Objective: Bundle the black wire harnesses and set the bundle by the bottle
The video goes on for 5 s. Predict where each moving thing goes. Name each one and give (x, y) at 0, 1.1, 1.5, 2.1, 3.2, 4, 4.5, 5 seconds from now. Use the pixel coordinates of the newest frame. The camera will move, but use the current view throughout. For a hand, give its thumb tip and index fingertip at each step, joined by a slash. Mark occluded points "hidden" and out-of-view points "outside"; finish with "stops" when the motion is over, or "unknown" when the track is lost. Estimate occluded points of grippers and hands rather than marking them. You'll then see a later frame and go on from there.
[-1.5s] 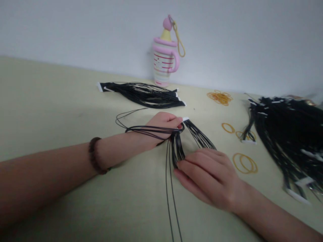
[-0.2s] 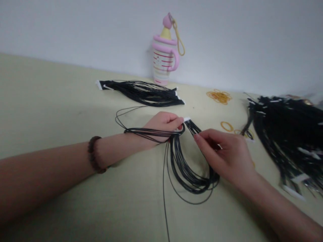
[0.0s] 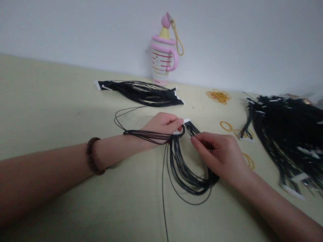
black wire harness with white connectors: (187, 161) (186, 163) (185, 163) (185, 164) (181, 146) (185, 162) (191, 160) (191, 160)
right hand: (194, 141)/(195, 151) (194, 142)/(194, 149) (193, 142)/(193, 148) (193, 143)/(194, 150) (183, 165)/(180, 162) (175, 157)/(172, 156) (234, 124)/(236, 127) unknown

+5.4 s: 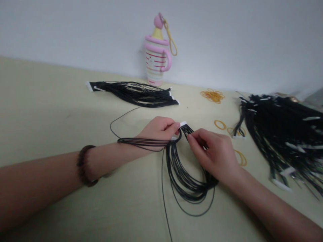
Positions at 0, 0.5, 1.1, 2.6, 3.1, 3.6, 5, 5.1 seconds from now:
black wire harness with white connectors: (184, 165) (184, 171) (184, 171) (183, 175) (182, 175) (183, 175) (182, 170) (182, 170)
left hand: (182, 124)/(176, 136) (184, 131)/(176, 141) (183, 128)/(178, 140) (184, 133)/(176, 144) (184, 133)/(176, 144) (183, 133)/(178, 144) (183, 127)/(176, 140) (183, 128)/(176, 140)
right hand: (190, 139)/(190, 145) (189, 138)/(190, 140) (195, 138)/(189, 139) (189, 142)/(194, 147) (190, 143)/(198, 152) (191, 142)/(198, 153) (193, 140)/(200, 146) (193, 140)/(200, 146)

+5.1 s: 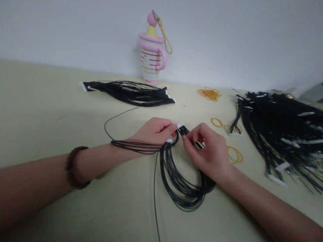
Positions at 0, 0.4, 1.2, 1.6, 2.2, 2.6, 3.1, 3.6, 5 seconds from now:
black wire harness with white connectors: (178, 168) (179, 170) (179, 175) (179, 175) (179, 177) (177, 174) (178, 177) (180, 167) (182, 154)
left hand: (178, 126)/(172, 139) (179, 127)/(173, 139) (180, 130)/(173, 141) (180, 130)/(171, 141) (179, 132)/(170, 143) (179, 130)/(169, 141) (179, 133)/(170, 145) (179, 127)/(173, 139) unknown
right hand: (188, 138)/(195, 143) (188, 138)/(197, 141) (188, 140)/(198, 138) (187, 139)/(196, 140) (187, 139)/(196, 147) (185, 137)/(189, 143) (186, 139)/(188, 147) (186, 133)/(190, 143) (251, 96)/(253, 97)

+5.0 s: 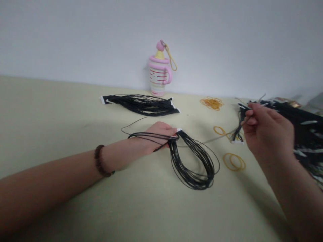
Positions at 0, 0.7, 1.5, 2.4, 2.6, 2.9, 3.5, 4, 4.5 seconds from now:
black wire harness with white connectors: (187, 160) (184, 168) (182, 168) (183, 175) (185, 172) (184, 150) (186, 165) (188, 166) (185, 172)
right hand: (246, 107)/(249, 108) (191, 149)/(192, 157) (191, 148)/(193, 157) (186, 148)/(186, 153) (189, 145)/(189, 148) (170, 164)/(172, 163) (198, 140)/(198, 135) (281, 106)/(281, 106) (190, 143)/(190, 142)

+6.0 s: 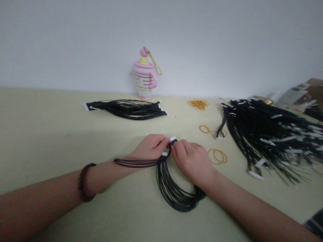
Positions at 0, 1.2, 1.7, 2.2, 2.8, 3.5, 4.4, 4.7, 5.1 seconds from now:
black wire harness with white connectors: (173, 178) (171, 172) (190, 129) (193, 129) (167, 113) (130, 115) hidden hidden hidden
bundle of black wire harnesses: (127, 110) (127, 110) (127, 110) (127, 110) (127, 110) (127, 110) (132, 111) (138, 111) (142, 110)
left hand: (171, 140)/(166, 151) (166, 133)/(163, 140) (170, 147)/(171, 137) (165, 144)/(175, 138) (109, 115)/(127, 108) (93, 117)/(93, 113) (100, 108)/(93, 97) (106, 106)/(105, 104) (108, 100)/(108, 99)
right hand: (175, 147)/(177, 152) (179, 139)/(174, 140) (227, 111)/(225, 111) (230, 114)/(229, 114) (204, 106)/(206, 105) (161, 120)/(163, 118) (162, 122)/(171, 110) (166, 118)/(176, 105) (168, 114)/(172, 104)

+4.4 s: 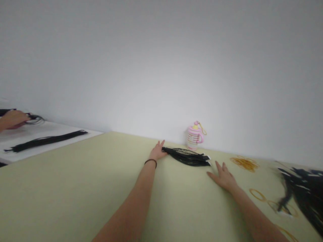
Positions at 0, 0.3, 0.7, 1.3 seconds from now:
left hand: (168, 151)/(165, 144) (169, 150)/(168, 148) (170, 146)/(170, 145) (173, 148)/(172, 148)
right hand: (209, 172)/(217, 163) (212, 169)/(221, 158) (214, 166)/(217, 157) (202, 166)/(203, 157)

